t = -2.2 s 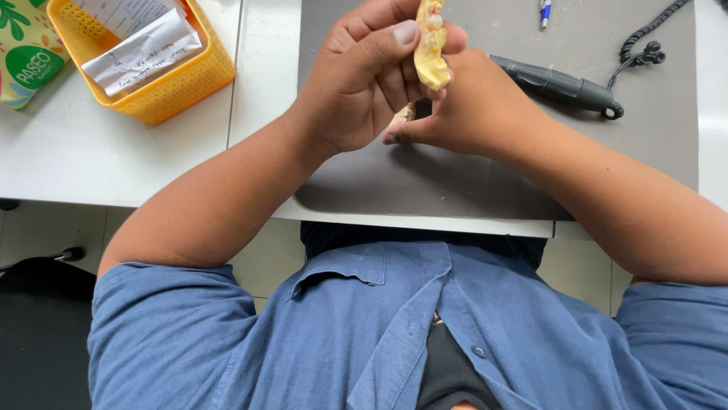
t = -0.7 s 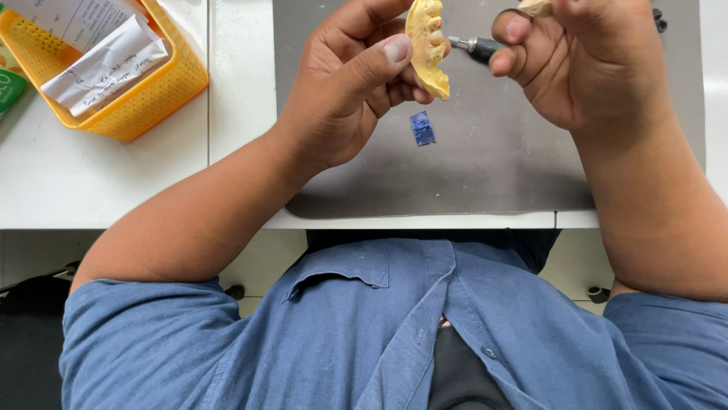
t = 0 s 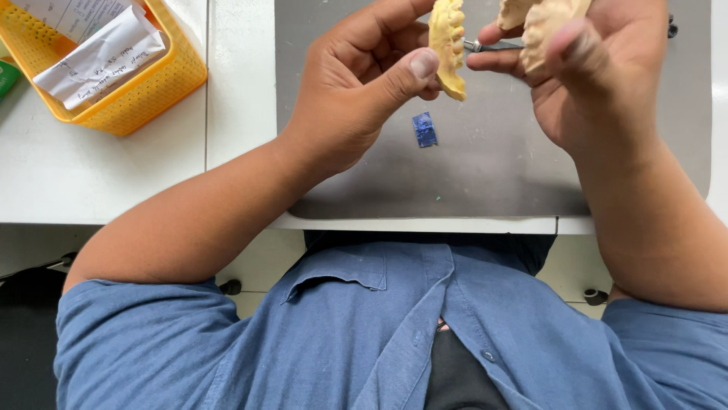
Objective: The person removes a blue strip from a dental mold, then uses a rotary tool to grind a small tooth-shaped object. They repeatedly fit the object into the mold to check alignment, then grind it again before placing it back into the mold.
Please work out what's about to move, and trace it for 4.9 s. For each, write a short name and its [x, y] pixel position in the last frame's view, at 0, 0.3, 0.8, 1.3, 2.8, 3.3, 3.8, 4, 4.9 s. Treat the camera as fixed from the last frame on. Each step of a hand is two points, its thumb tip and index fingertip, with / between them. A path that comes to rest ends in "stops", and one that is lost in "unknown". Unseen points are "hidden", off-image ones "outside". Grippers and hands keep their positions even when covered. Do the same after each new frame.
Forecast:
yellow partial dental mold: [447, 46] [464, 67] [469, 85] [468, 86] [473, 90] stops
beige full-arch dental mold: [544, 25] [540, 49] [522, 59] [519, 60] [525, 64] [526, 65] stops
left hand: [425, 63]/[436, 14] [443, 92]/[455, 23] [448, 106]/[462, 40] [446, 107]/[463, 40] [450, 111]/[467, 43] [448, 105]/[466, 42] [448, 105]/[464, 43] [449, 107]/[464, 44] [451, 114]/[469, 52]
right hand: [581, 49]/outside [538, 113]/outside [513, 134]/outside [514, 133]/[538, 1] [521, 141]/[551, 6] [521, 140]/[547, 9] [515, 148]/[546, 10] [513, 151]/[554, 10] [507, 153]/[556, 11]

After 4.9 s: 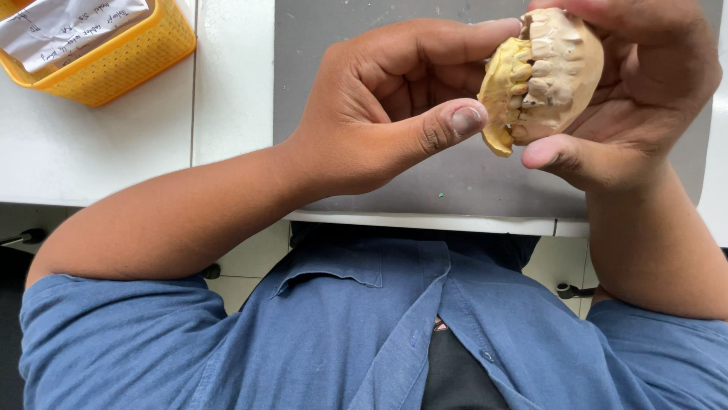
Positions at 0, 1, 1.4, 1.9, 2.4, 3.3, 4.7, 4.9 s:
beige full-arch dental mold: [560, 73] [538, 58] [539, 55] [531, 49] [542, 53] [544, 58] stops
left hand: [477, 117]/[501, 50] [479, 115]/[489, 46] [477, 116]/[488, 45] [479, 117]/[487, 48] [476, 107]/[482, 44] [474, 117]/[480, 49] [476, 121]/[482, 59] [480, 121]/[484, 61]
right hand: [527, 161]/[596, 11] [564, 94]/[578, 32] [563, 95]/[575, 27] [554, 81]/[535, 32] [551, 93]/[564, 44] [545, 106]/[576, 41] [533, 106]/[591, 46] [533, 107]/[591, 49]

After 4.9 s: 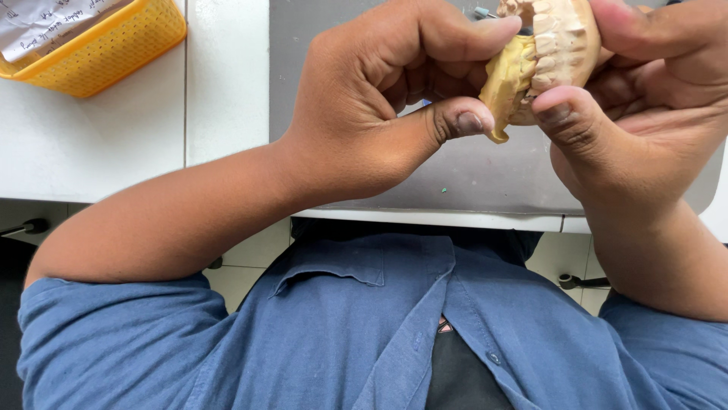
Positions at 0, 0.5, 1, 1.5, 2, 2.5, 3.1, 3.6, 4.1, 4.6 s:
yellow partial dental mold: [508, 84] [510, 86] [510, 85] [509, 88] [512, 89] [513, 91] [517, 93] [538, 113] [522, 196] [516, 187]
beige full-arch dental mold: [563, 48] [565, 50] [568, 51] [566, 53] [574, 56] [572, 58] [570, 57] [589, 64] [607, 204] [593, 229]
left hand: [491, 117]/[496, 52] [490, 119]/[495, 55] [494, 119]/[495, 53] [489, 123]/[492, 57] [492, 126]/[495, 56] [488, 132]/[501, 62] [495, 133]/[504, 63] [499, 159]/[520, 98] [479, 216]/[546, 229] [487, 223]/[501, 219]
right hand: [547, 101]/[612, 37] [547, 104]/[615, 36] [545, 102]/[610, 41] [547, 108]/[608, 45] [552, 116]/[619, 47] [554, 123]/[619, 49] [553, 121]/[619, 46] [580, 144]/[651, 49] [644, 233]/[609, 155] [561, 277]/[664, 222]

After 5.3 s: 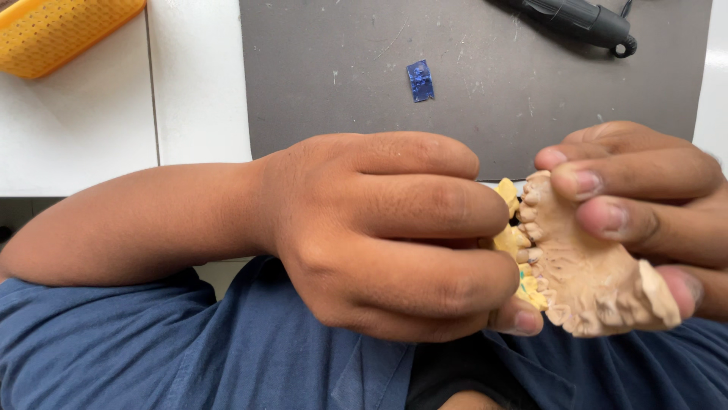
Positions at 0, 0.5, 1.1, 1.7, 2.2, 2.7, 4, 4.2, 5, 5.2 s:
yellow partial dental mold: [514, 244] [530, 92] [481, 88] [478, 115] [496, 92] [481, 90] [426, 75] stops
beige full-arch dental mold: [589, 262] [628, 77] [549, 32] [560, 46] hidden hidden [451, 19] stops
small tooth-shaped crown: [524, 256] [504, 168] [483, 78] [482, 110] [503, 95] hidden [482, 110] [481, 132] [478, 97] [477, 81]
black rotary tool: [562, 15] [562, 15] [562, 15] [562, 15] [562, 15] [562, 15] [562, 15] [562, 15] [561, 68] [561, 79]
left hand: [475, 268]/[496, 265] [473, 99]/[513, 49] [447, 73]/[478, 18] [452, 98]/[491, 34] [456, 111]/[481, 24] [459, 128]/[479, 61] [447, 133]/[451, 113] [473, 138]/[463, 140] [453, 90]/[448, 107] [448, 83]/[441, 99]
right hand: [587, 288]/[638, 257] [599, 112]/[661, 22] outside/[552, 10] [612, 21]/[547, 34] [483, 15]/[485, 6] [492, 103]/[512, 77] [491, 118]/[521, 103] [478, 134]/[511, 115] unknown

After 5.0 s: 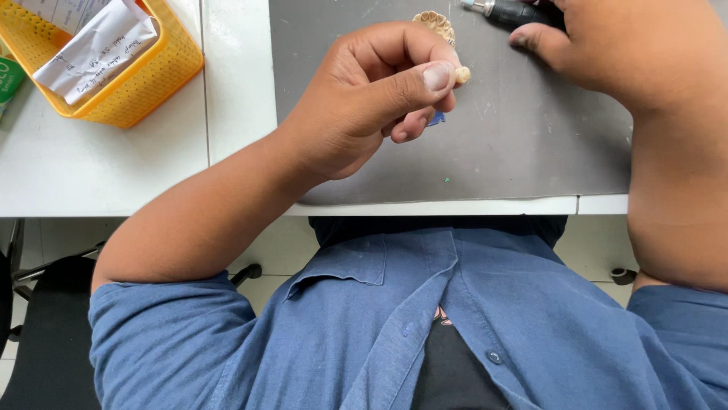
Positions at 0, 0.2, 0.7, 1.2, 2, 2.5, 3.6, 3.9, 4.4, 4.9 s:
small tooth-shaped crown: [462, 75] [458, 62] [466, 60] [470, 84] [470, 86] stops
black rotary tool: [528, 46] [532, 54] [542, 72] [525, 83] [521, 83] [519, 84] [518, 79] [517, 81] [523, 80] [516, 83]
left hand: [437, 71]/[440, 89] [433, 66]/[434, 83] [445, 83]/[443, 73] [459, 110]/[456, 83] [461, 112]/[459, 87] [461, 111]/[459, 86] [457, 109]/[455, 80] [458, 111]/[457, 83] [451, 108]/[453, 88] [452, 110]/[452, 87]

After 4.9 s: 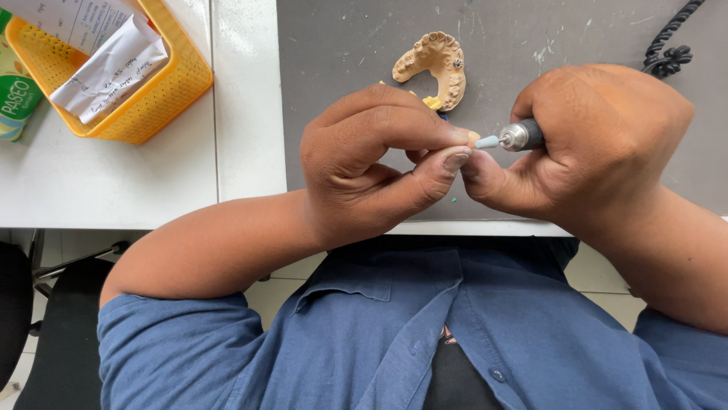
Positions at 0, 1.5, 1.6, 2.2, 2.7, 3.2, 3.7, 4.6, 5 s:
small tooth-shaped crown: [472, 138] [484, 151] [482, 146] [485, 152] [492, 167] [491, 170] [487, 166] [487, 159] [485, 165]
black rotary tool: [526, 136] [589, 191] [585, 191] [565, 194] [545, 143] [540, 145] [535, 146] [540, 139] [540, 143]
left hand: [457, 157]/[458, 136] [462, 153]/[459, 167] [461, 149]/[460, 164] [472, 161]/[471, 162] [474, 169]/[464, 181] [472, 171]/[458, 187] [466, 167]/[456, 180] stops
right hand: [458, 155]/[537, 126] [490, 175]/[526, 123] [491, 175]/[519, 127] [484, 166]/[509, 137] [472, 171]/[544, 134] [466, 179]/[543, 134] [462, 171]/[538, 132] stops

